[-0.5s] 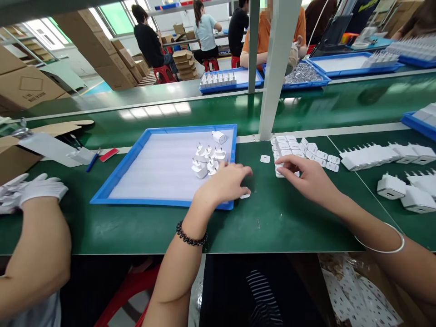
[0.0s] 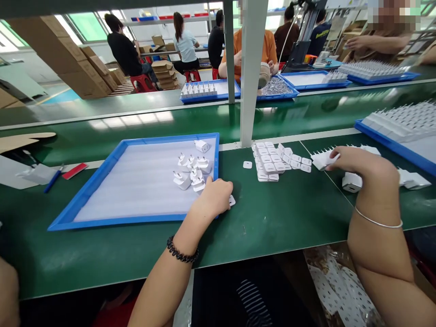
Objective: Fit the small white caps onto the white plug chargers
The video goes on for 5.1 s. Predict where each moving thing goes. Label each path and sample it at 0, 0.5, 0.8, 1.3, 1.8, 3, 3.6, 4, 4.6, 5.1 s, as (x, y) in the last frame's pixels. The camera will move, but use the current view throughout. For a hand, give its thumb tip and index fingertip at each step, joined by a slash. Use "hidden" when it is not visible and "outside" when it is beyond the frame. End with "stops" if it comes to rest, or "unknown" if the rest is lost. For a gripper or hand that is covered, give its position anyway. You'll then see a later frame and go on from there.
white plug charger: (352, 182) (337, 189) (262, 204) (235, 181) (254, 184) (247, 176) (255, 170) (253, 171) (251, 173) (250, 173)
small white cap: (232, 201) (232, 201) (237, 190) hidden hidden (263, 165) (262, 168) (259, 170) (257, 172) (256, 172)
left hand: (224, 205)/(227, 199) (223, 203)/(233, 201) (237, 187)/(243, 179) (253, 187)/(250, 178) (259, 193)/(263, 180) (263, 184)/(253, 168) (267, 187)/(265, 172) stops
right hand: (326, 168)/(330, 160) (338, 190)/(332, 185) (267, 203)/(265, 193) (248, 171)/(247, 174) (254, 168)/(256, 170) (264, 159)/(268, 164) (265, 171)/(262, 169) (263, 172)/(259, 169) stops

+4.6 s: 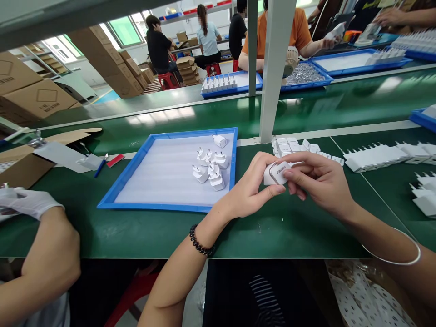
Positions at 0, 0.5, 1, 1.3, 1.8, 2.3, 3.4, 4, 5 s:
white plug charger: (274, 174) (274, 175) (275, 175) (276, 176) (277, 178) (276, 177) (276, 183) (272, 181) (271, 190)
small white cap: (280, 172) (279, 172) (279, 174) (280, 174) (279, 176) (278, 177) (277, 183) (272, 182) (271, 192)
left hand: (287, 188)/(287, 169) (289, 190)/(287, 172) (289, 190)/(290, 168) (288, 191)/(290, 166) (292, 194)/(290, 175) (293, 192)/(285, 176) (291, 202)/(280, 181) (271, 166)/(277, 178) (284, 177)/(272, 184)
right hand: (282, 172)/(278, 167) (282, 171)/(279, 165) (280, 172)/(278, 166) (280, 173)/(283, 163) (278, 178)/(285, 168) (278, 176)/(285, 170) (285, 165)/(277, 168) (275, 198)/(268, 173) (268, 200)/(260, 169)

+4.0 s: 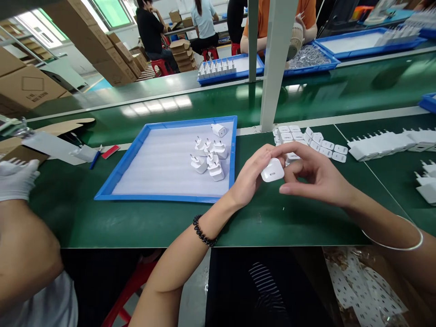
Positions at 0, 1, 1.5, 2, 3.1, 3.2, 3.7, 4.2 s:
white plug charger: (273, 169) (272, 179) (270, 173) (276, 172) (274, 173) (273, 173) (269, 177) (231, 132)
small white cap: (273, 170) (272, 181) (270, 173) (277, 173) (274, 174) (273, 173) (269, 179) (237, 123)
left hand: (273, 153)/(278, 166) (287, 165)/(274, 173) (291, 187)/(277, 167) (289, 200)/(282, 165) (286, 192)/(280, 166) (284, 189)/(279, 165) (284, 164)/(275, 167) (246, 138)/(235, 117)
right hand: (276, 187)/(270, 161) (269, 189)/(260, 157) (269, 186)/(262, 158) (274, 187)/(266, 156) (272, 186)/(265, 154) (271, 185)/(264, 153) (268, 188)/(260, 155) (277, 152)/(266, 143)

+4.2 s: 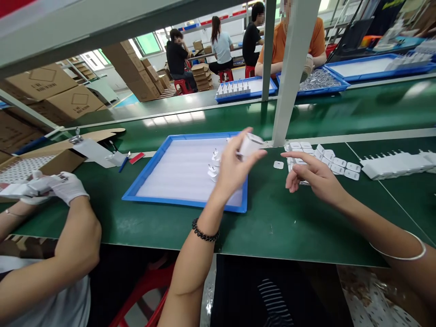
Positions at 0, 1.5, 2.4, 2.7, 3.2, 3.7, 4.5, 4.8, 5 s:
white plug charger: (250, 146) (216, 159) stops
white plug charger: hidden (361, 200) (267, 160) (268, 165) (291, 164) (287, 160) (285, 165) (282, 166) (282, 166)
small white cap: (279, 164) hidden hidden (290, 156) (306, 158) (308, 146) (293, 168) stops
left hand: (264, 152)/(253, 134) (313, 211)/(317, 171) (285, 165)/(276, 159) (286, 168)/(276, 160) (295, 175)/(291, 161) (301, 179)/(285, 167) (305, 184)/(297, 167) stops
right hand: (291, 165)/(281, 157) (338, 200)/(364, 210) (280, 162)/(280, 165) (289, 152)/(287, 149) (309, 149)/(310, 158) (310, 145)/(308, 147) (296, 166)/(296, 168) (297, 168)/(294, 168) (296, 168)/(295, 163)

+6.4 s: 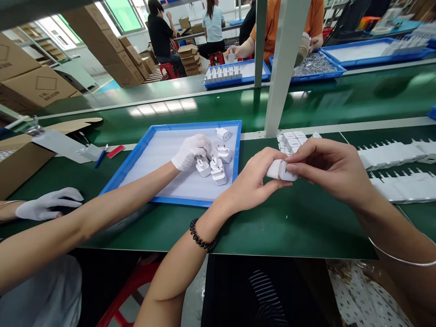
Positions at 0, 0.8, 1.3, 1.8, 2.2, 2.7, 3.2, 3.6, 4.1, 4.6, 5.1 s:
white plug charger: (277, 170) (281, 173) (281, 172) (282, 171) (282, 171) (279, 172) (274, 178) (269, 177) (265, 176) (278, 167) (270, 166)
small white cap: (287, 171) (292, 174) (290, 173) (289, 170) (287, 171) (283, 174) (274, 178) (270, 178) (266, 180) (281, 168) (272, 166)
left hand: (295, 184)/(292, 167) (299, 185)/(295, 170) (297, 184)/(294, 171) (303, 187)/(294, 169) (301, 187)/(292, 170) (300, 194)/(291, 171) (298, 194)/(281, 176) (294, 188)/(280, 178) (277, 170)/(273, 174) (291, 184)/(281, 167) (284, 179)/(276, 165)
right hand: (285, 167)/(293, 169) (289, 175)/(300, 165) (288, 174)/(300, 168) (284, 168)/(298, 165) (282, 167)/(295, 166) (282, 168)/(295, 167) (292, 159)/(288, 169) (293, 146)/(292, 160) (295, 139)/(296, 153) (293, 143)/(293, 157) (291, 143)/(291, 158)

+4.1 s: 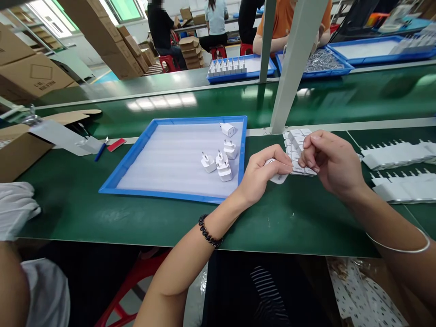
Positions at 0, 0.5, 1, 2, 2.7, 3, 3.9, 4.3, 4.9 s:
white plug charger: (277, 172) (290, 163) (282, 161) (203, 116) (212, 152) (213, 152) stops
small white cap: (278, 175) (293, 163) (285, 161) hidden hidden hidden hidden hidden hidden
sheet of small white caps: (296, 152) (296, 152) (296, 152) (296, 152) (296, 152) (296, 152) (296, 152) (296, 152) (276, 170)
left hand: (289, 166)/(285, 170) (304, 180)/(293, 162) (298, 174)/(288, 160) (217, 125)/(207, 111) (217, 133)/(211, 133) (249, 136)/(251, 136) (260, 153)/(262, 157) (259, 155)/(261, 160) (272, 151)/(278, 134)
right hand: (308, 135)/(309, 149) (306, 138)/(306, 152) (306, 138)/(304, 153) (287, 157)/(287, 165) (270, 173)/(269, 179) (269, 167)/(268, 172) (320, 140)/(322, 135) (318, 135)/(318, 132) (271, 147)/(277, 155)

